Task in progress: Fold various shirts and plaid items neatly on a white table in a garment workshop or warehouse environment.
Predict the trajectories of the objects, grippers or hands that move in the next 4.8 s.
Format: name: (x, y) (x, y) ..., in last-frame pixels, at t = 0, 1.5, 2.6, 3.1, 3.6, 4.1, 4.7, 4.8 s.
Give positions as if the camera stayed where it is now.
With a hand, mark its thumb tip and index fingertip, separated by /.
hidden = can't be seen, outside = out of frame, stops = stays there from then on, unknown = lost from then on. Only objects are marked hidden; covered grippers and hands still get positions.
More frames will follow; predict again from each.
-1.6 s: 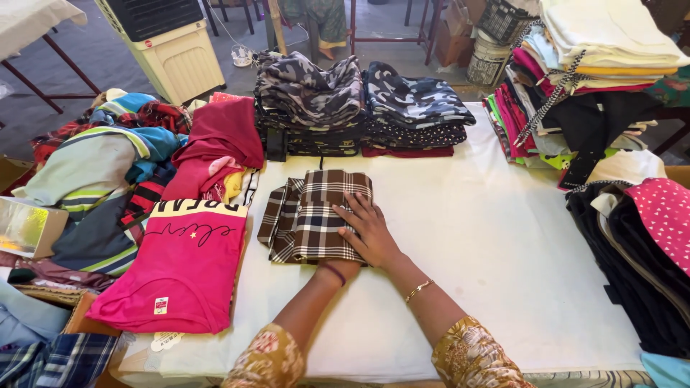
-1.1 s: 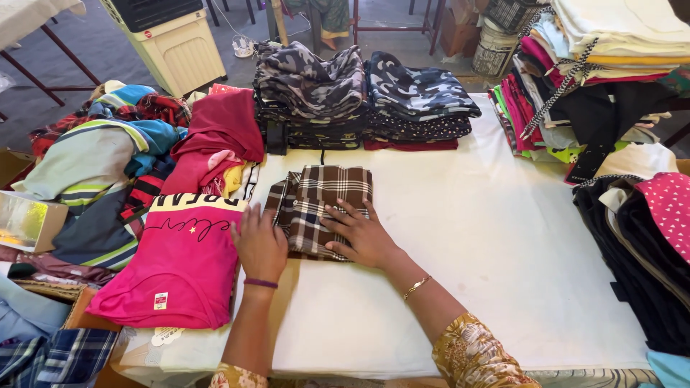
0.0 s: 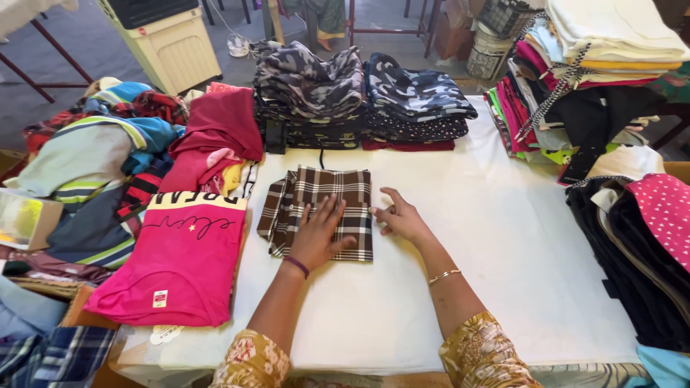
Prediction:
brown and white plaid shirt: (319, 214) (355, 230) (352, 230) (353, 232) (354, 227) (358, 241) (655, 149) (674, 149)
left hand: (355, 240)/(343, 200) (327, 224)/(296, 183) (313, 213)/(295, 190) (323, 214)/(297, 197) (323, 212)/(296, 183) (313, 203)/(306, 186) stops
right hand: (370, 210)/(375, 192) (395, 221)/(395, 199) (386, 200)/(401, 183) (379, 206)/(396, 186) (384, 205)/(394, 194) (383, 223)/(378, 209) outside outside

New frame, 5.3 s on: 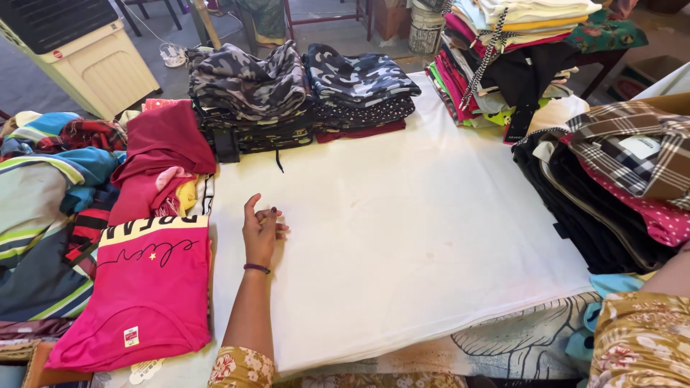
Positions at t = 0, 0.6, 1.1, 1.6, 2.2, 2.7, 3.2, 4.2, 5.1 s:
navy, red and white plaid shirt: hidden outside outside outside (220, 300) (343, 291) (329, 282) (376, 264) (344, 249)
left hand: (274, 211)/(260, 196) (338, 268)/(326, 237) outside outside (261, 102)/(271, 93) (333, 213)/(339, 192) (184, 357)/(171, 348) (196, 355)/(189, 346) (222, 178)/(197, 159)

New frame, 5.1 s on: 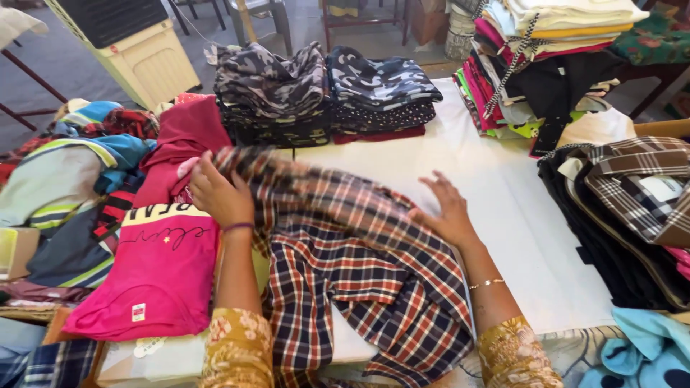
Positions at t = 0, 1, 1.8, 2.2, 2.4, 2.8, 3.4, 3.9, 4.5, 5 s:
navy, red and white plaid shirt: (350, 253) (349, 245) (335, 243) (342, 232) (347, 210) (350, 215) (357, 214) (352, 205) (357, 214) (369, 225)
left hand: (244, 176)/(223, 157) (269, 199)/(256, 191) (257, 196)/(249, 194) (268, 215)/(250, 216) (271, 198)/(253, 186) (283, 216)/(261, 193) (296, 218)/(272, 198) (297, 216)/(275, 196) (278, 237)/(249, 221) (276, 332)/(271, 323)
right hand: (408, 216)/(421, 179) (472, 217)/(463, 207) (402, 223)/(406, 215) (497, 179)/(489, 165) (481, 134)/(483, 107) (423, 204)/(441, 174) (448, 202)/(458, 193) (425, 185)/(433, 154) (457, 265)/(455, 257) (559, 261)/(557, 259)

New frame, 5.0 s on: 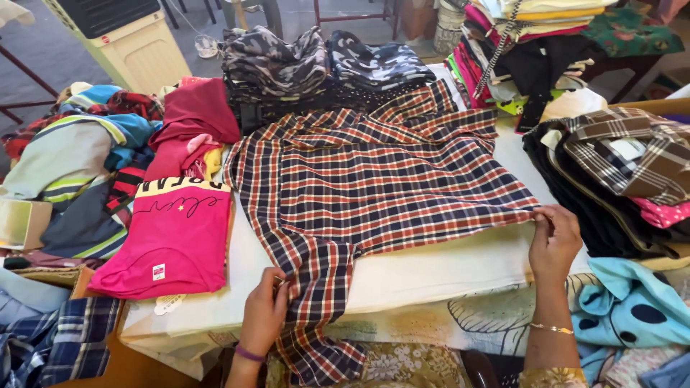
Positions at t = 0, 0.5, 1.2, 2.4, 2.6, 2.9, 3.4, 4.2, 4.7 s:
navy, red and white plaid shirt: (372, 185) (393, 203) (381, 206) (395, 206) (396, 215) (395, 206) stops
left hand: (286, 285)/(281, 278) (261, 273)/(248, 254) (235, 246)/(238, 237) (255, 156)/(250, 151) (255, 156)/(247, 154) (253, 151)/(249, 146) (314, 210)/(305, 186) (243, 230)/(233, 211) (249, 224)/(247, 219)
right hand: (542, 214)/(540, 212) (546, 235)/(549, 234) (547, 248)/(548, 241) (459, 192)/(472, 176) stops

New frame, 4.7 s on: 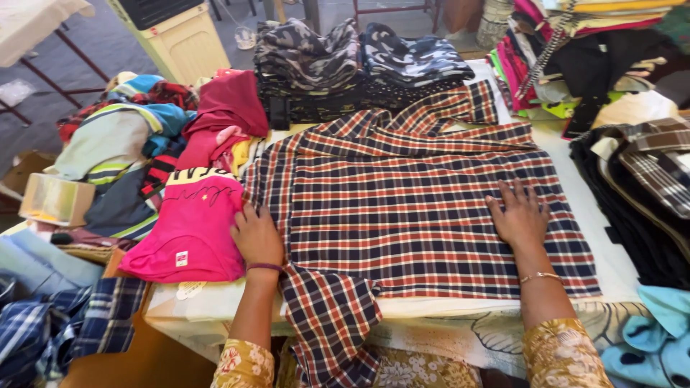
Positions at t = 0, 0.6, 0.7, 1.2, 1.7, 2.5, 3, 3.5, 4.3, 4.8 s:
navy, red and white plaid shirt: (410, 207) (404, 207) (403, 207) (396, 201) (400, 203) (399, 206) (403, 205) (407, 202) (409, 199) (408, 183)
left hand: (266, 219)/(265, 213) (343, 221)/(329, 193) (348, 228)/(329, 194) (346, 225)/(329, 192) (343, 220)/(330, 193) (345, 224)/(329, 194) (344, 224)/(329, 194) (306, 350)/(264, 323) (244, 309)/(232, 263) (229, 135)/(215, 121)
right hand: (487, 197)/(502, 182) (482, 196)/(494, 184) (444, 214)/(450, 199) (481, 211)/(490, 191) (404, 246)/(408, 215) (429, 224)/(441, 200) (507, 210)/(523, 189) (527, 210)/(549, 193) (481, 281)/(474, 249) (573, 194)/(571, 187)

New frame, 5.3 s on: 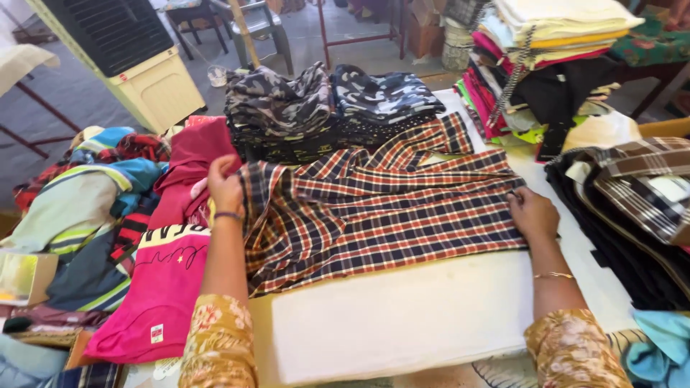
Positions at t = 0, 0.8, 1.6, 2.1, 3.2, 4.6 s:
navy, red and white plaid shirt: (377, 216) (376, 212) (370, 206) (378, 207) (371, 209) (357, 211)
left hand: (237, 172)/(231, 154) (249, 243)/(244, 244) (246, 245)/(238, 254) (329, 211)/(337, 206) (308, 251)/(301, 225) (291, 249)/(287, 247)
right hand: (509, 193)/(516, 192) (519, 194)/(534, 202) (512, 186)/(524, 193) (422, 229)/(418, 207) (479, 198)/(489, 179) (310, 225)/(313, 204)

